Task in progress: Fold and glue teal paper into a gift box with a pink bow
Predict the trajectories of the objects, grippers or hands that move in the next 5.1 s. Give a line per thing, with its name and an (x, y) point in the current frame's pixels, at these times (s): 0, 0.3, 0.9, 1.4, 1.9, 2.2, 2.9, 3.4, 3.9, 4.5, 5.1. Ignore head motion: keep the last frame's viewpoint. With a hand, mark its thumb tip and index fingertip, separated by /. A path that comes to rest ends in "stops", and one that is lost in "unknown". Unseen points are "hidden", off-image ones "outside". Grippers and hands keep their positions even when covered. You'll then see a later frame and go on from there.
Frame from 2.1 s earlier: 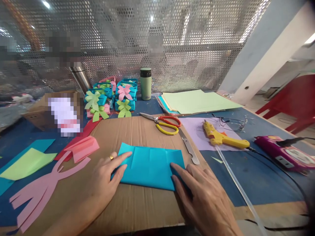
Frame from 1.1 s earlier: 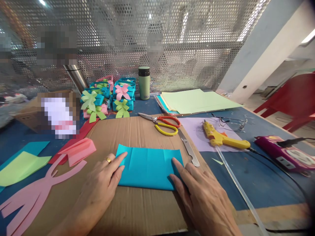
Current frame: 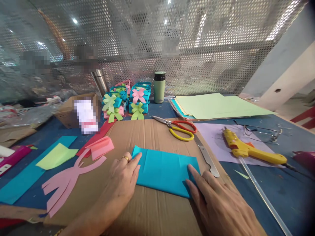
left hand: (136, 164)/(141, 153) (135, 165)/(141, 153) (134, 163)/(141, 154) (140, 168)/(166, 163) (142, 169)/(166, 164) (139, 168)/(165, 163) (160, 176)/(142, 164) (159, 183)/(143, 169) (136, 178)/(129, 169) (120, 172)/(117, 164) (156, 228)/(155, 191)
right hand: (189, 182)/(189, 166) (188, 184)/(189, 166) (188, 182)/(188, 166) (196, 182)/(191, 169) (178, 207)/(166, 191) (188, 216)/(184, 189) (173, 229)/(171, 188) (176, 224)/(173, 189) (178, 221)/(173, 190) (179, 220)/(173, 189) (173, 216)/(170, 204)

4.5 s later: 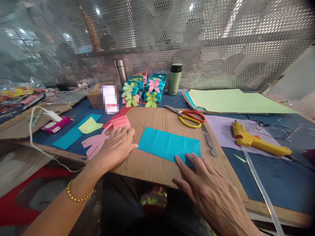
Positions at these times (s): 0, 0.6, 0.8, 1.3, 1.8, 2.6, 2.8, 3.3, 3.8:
left hand: (135, 143)/(134, 137) (160, 179)/(162, 158) (161, 180)/(160, 155) (160, 179)/(165, 158) (159, 178)/(166, 159) (158, 176)/(166, 158) (158, 176)/(166, 159) (159, 175)/(165, 159) (166, 168)/(164, 161)
right hand: (178, 176)/(177, 158) (174, 173)/(173, 167) (172, 170)/(165, 162) (181, 174)/(176, 172) (198, 182)/(187, 178) (226, 185)/(216, 190) (198, 166)/(208, 180) (201, 176)/(216, 188) (180, 168)/(193, 174)

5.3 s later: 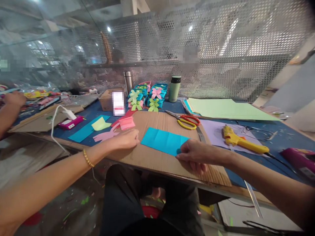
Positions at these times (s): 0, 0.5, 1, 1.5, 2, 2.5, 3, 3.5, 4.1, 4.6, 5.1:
left hand: (139, 141)/(138, 142) (152, 149)/(154, 150) (164, 152)/(161, 152) (155, 147)/(155, 151) (150, 141)/(147, 146) (149, 142)/(145, 144) (148, 141)/(145, 144) (148, 142)/(144, 143) (148, 141)/(143, 143) (148, 141)/(143, 143) (146, 142)/(144, 142)
right hand: (177, 157)/(188, 163) (194, 164)/(188, 165) (187, 155)/(189, 161) (180, 155)/(182, 161) (181, 152)/(183, 155) stops

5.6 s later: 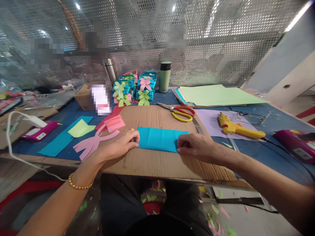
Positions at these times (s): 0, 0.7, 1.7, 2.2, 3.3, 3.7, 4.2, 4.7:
left hand: (137, 143)/(135, 144) (145, 151)/(156, 146) (147, 157)/(170, 149) (148, 155)/(171, 149) (149, 156)/(176, 149) (150, 153)/(176, 149) (149, 156)/(175, 150) (148, 158)/(175, 150)
right hand: (179, 150)/(181, 152) (179, 150)/(181, 152) (181, 151)/(183, 152) (186, 150)/(190, 152) (192, 158)/(187, 160) (190, 164)/(188, 166) (192, 148)/(197, 157) (184, 155)/(194, 160)

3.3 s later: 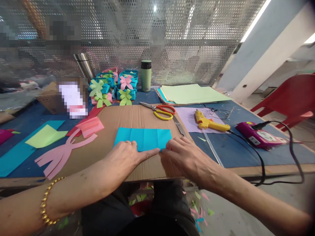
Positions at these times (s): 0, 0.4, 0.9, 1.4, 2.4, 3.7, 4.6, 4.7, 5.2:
left hand: (131, 158)/(158, 148) (132, 154)/(157, 147) (130, 158)/(157, 149) (130, 161)/(157, 148) (132, 159)/(158, 148) (146, 147)/(141, 150) (149, 148)/(143, 152) (149, 148)/(141, 153) (144, 150)/(137, 152)
right hand: (171, 155)/(167, 157) (170, 161)/(168, 163) (171, 145)/(175, 153) (164, 152)/(174, 156) (172, 146)/(179, 152) (161, 154)/(167, 157) (164, 152)/(168, 156) stops

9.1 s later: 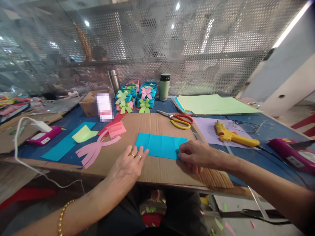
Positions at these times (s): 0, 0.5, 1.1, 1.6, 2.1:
left hand: (137, 159)/(147, 150) (175, 197)/(169, 155) (166, 204)/(166, 156) (148, 173)/(144, 147) (162, 184)/(158, 152)
right hand: (181, 157)/(186, 163) (181, 158)/(186, 163) (175, 184)/(180, 158) (174, 183)/(180, 157) (179, 186)/(188, 162)

